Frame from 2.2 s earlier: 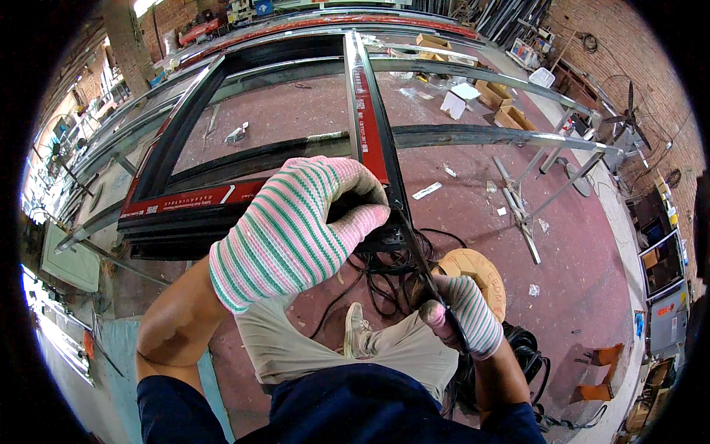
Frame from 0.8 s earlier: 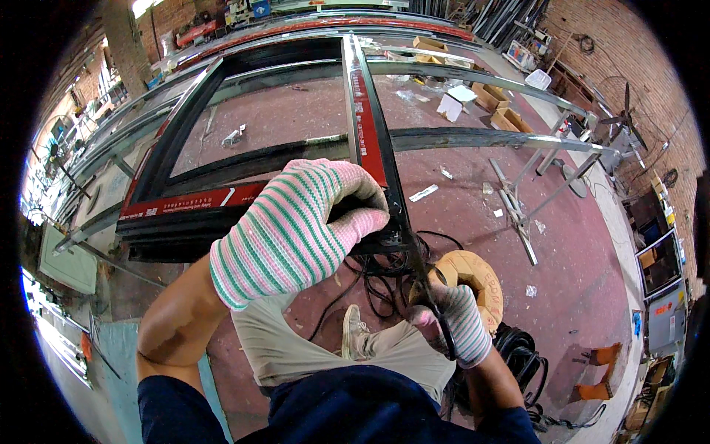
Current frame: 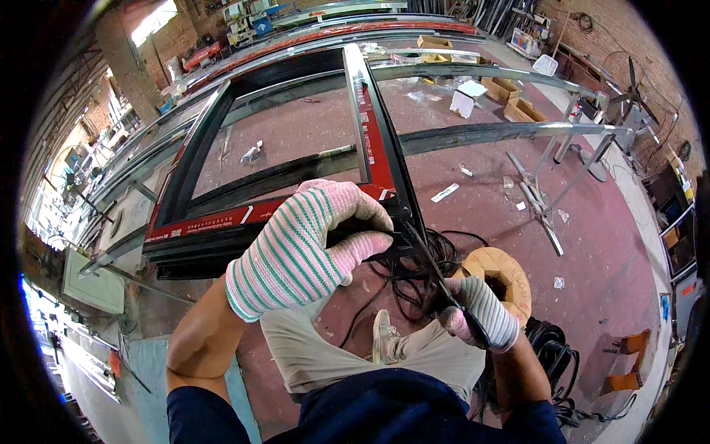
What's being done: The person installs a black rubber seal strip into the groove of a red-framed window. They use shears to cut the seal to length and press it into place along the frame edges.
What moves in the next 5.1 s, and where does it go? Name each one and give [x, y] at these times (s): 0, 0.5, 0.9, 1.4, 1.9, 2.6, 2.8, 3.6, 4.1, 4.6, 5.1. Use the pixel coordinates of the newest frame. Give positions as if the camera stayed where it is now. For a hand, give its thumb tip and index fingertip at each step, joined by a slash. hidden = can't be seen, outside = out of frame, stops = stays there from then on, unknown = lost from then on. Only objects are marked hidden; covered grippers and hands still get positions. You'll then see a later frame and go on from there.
black metal shears: [442, 284] [438, 292] [437, 291] [433, 294] [456, 294] [460, 299] stops
black rubber seal strip: [357, 228] [355, 230] [353, 230] [354, 230] [353, 216] stops
left hand: [383, 246]/[379, 229] [384, 252]/[375, 232] [384, 251]/[374, 236] [384, 250]/[376, 235] [379, 222]/[381, 208] [370, 204]/[375, 163] [374, 202]/[370, 149] [380, 217]/[384, 162] [370, 212]/[384, 165] [375, 220]/[386, 166] [386, 212]/[393, 166]
right hand: [431, 321]/[434, 311] [431, 327]/[436, 315] [428, 328]/[436, 313] [415, 331]/[427, 314] [436, 320]/[434, 319] [451, 320]/[440, 326] stops

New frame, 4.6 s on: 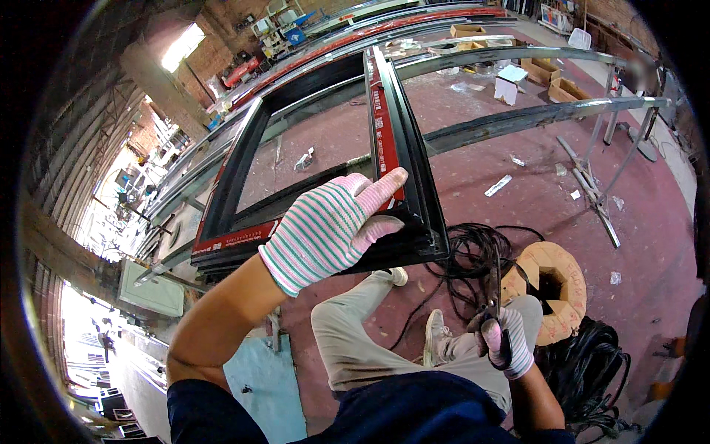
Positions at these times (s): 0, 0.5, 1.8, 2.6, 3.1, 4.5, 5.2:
black rubber seal strip: [373, 216] [368, 220] [406, 216] [359, 222] [382, 223] [372, 222] [338, 230]
left hand: [393, 226]/[400, 171] [400, 218]/[406, 171] [403, 217]/[407, 172] [392, 216]/[402, 174] [383, 219]/[401, 177] [351, 224]/[358, 186] [327, 241]/[330, 218]
right hand: [477, 326]/[476, 331] [480, 325]/[473, 332] [486, 325]/[480, 334] [487, 326]/[481, 337] [493, 325]/[480, 336] [492, 328]/[479, 337] [486, 326]/[475, 335]

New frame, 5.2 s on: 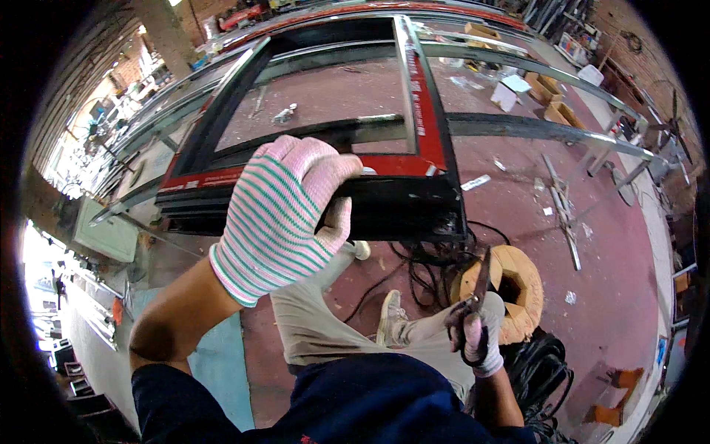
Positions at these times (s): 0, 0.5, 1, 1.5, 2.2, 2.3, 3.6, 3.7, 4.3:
black metal shears: [476, 303] [482, 312] [480, 309] [473, 310] [474, 308] [474, 308] [499, 300] [500, 288] [487, 273]
black rubber seal strip: [357, 189] [377, 192] [381, 187] [420, 189] [395, 198] [393, 197] [405, 190] [399, 190] [401, 182]
left hand: [338, 199]/[354, 172] [360, 210]/[357, 185] [356, 196]/[364, 176] [393, 211]/[419, 179] [419, 202]/[423, 179] [421, 202]/[421, 179] [427, 207]/[433, 182] [425, 211]/[428, 187] [432, 202]/[425, 190]
right hand: [469, 317]/[451, 324] [476, 326]/[455, 333] [474, 322]/[453, 331] [464, 321]/[451, 331] [468, 320]/[452, 330] [468, 320]/[451, 330] [493, 323]/[469, 317] [488, 313]/[473, 305] [471, 299]/[473, 291]

